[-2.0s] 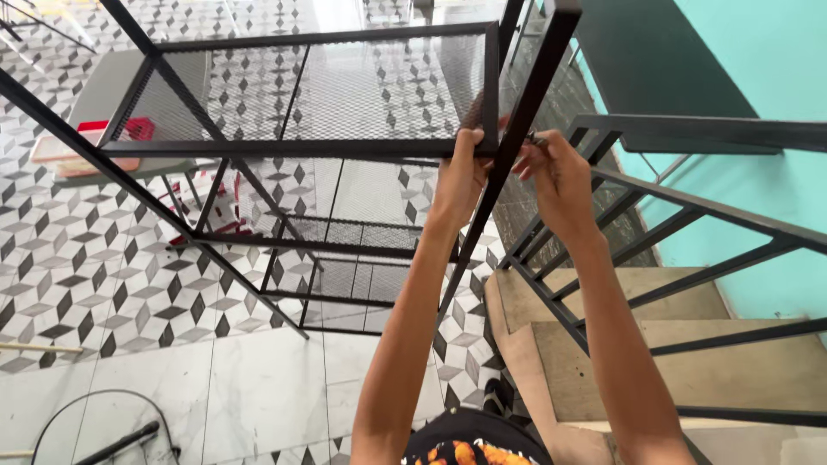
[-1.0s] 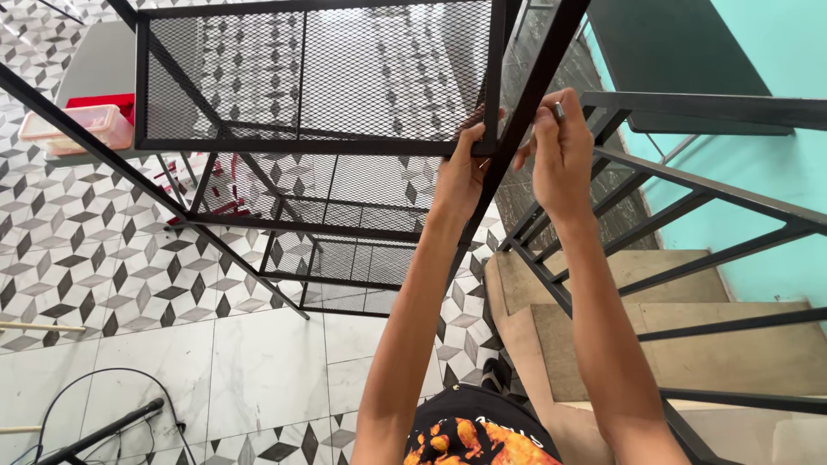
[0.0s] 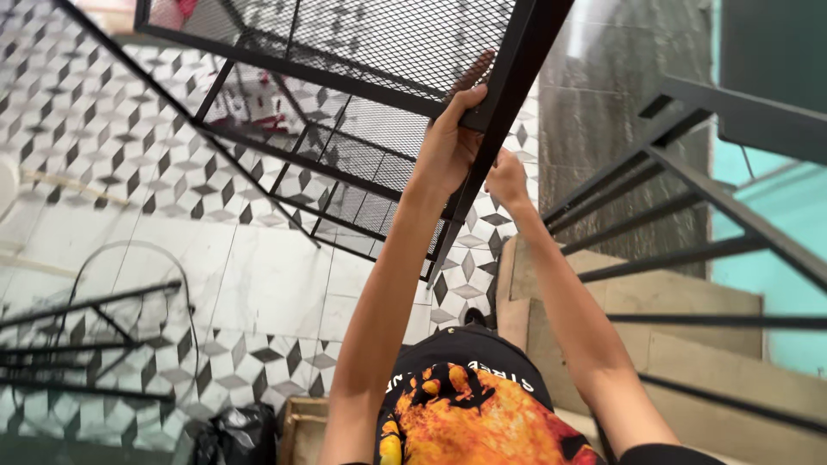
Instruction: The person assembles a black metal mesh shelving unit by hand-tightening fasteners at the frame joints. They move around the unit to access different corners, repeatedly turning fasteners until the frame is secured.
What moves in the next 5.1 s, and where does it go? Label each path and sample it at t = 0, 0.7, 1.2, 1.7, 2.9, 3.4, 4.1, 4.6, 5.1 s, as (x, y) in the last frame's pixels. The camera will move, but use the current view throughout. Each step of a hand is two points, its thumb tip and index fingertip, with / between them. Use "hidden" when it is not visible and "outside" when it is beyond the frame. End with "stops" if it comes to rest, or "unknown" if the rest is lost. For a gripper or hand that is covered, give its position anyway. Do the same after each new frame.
black mesh shelf panel: (355, 26) (373, 20) (353, 28) (371, 3) outside outside outside outside outside
right hand: (486, 160)/(481, 153) (463, 139)/(465, 129) (514, 114)/(498, 125) outside outside outside outside outside outside

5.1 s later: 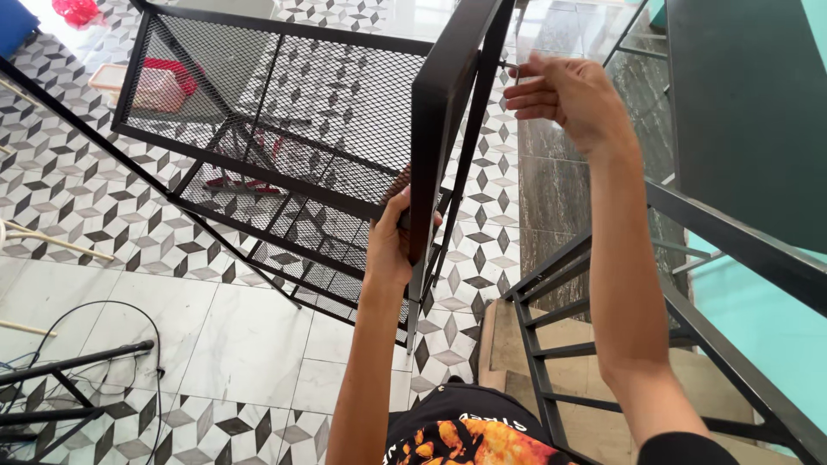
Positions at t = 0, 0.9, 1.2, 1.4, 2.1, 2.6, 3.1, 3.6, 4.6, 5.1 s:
black mesh shelf panel: (284, 106) (286, 109) (284, 108) (286, 106) (283, 111) (279, 110) (289, 117) (285, 120) (319, 142) (282, 166)
silver hex key: (517, 72) (529, 38) (533, 26) (530, 31) (517, 71) (513, 76) (514, 70) (514, 72) (522, 50) hidden
left hand: (410, 189)/(424, 200) (415, 188)/(432, 198) (415, 186)/(429, 191) (414, 185)/(428, 191) (413, 187)/(432, 195) (413, 188)/(430, 197) (414, 188)/(429, 197) (414, 189)/(430, 199) (399, 186)/(418, 184) (367, 194)/(379, 196)
right hand: (526, 62)/(518, 75) (516, 50)/(533, 38) (519, 35)/(530, 14) (516, 40)/(527, 24) (517, 80)/(513, 78) (505, 100)/(497, 98) (510, 84)/(508, 80) (515, 55)/(513, 73) (507, 45)/(524, 41) (508, 49)/(529, 37)

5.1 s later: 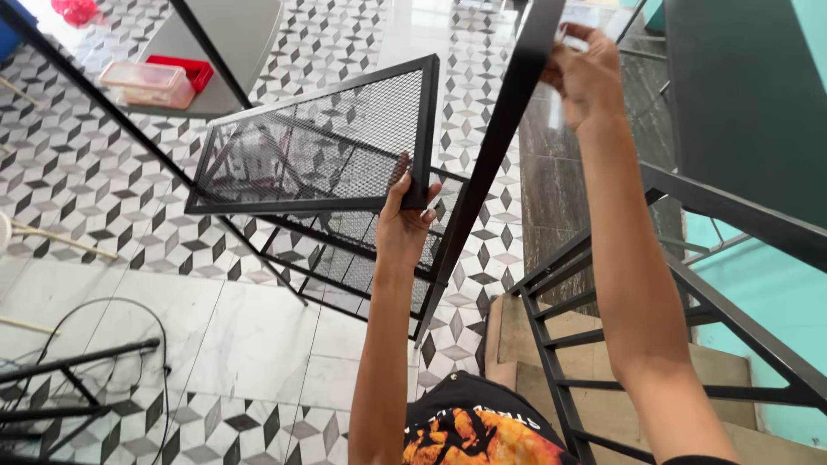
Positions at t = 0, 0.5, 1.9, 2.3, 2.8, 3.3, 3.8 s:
black mesh shelf panel: (323, 149) (326, 152) (341, 166) (344, 167) (320, 168) (285, 199) (239, 292)
small black bolt: (545, 49) (548, 49) hidden hidden (440, 210) hidden hidden
left hand: (404, 176)/(414, 178) (406, 181)/(415, 183) (401, 198)/(411, 199) (402, 198)/(410, 198) (382, 199)/(393, 190) (345, 244)/(363, 238) (311, 329)/(323, 327)
right hand: (543, 35)/(560, 25) (551, 36)/(546, 40) (442, 188)/(442, 187) (445, 185)/(443, 193) (501, 182)/(489, 205) (416, 211)/(403, 215) (297, 276)/(305, 258)

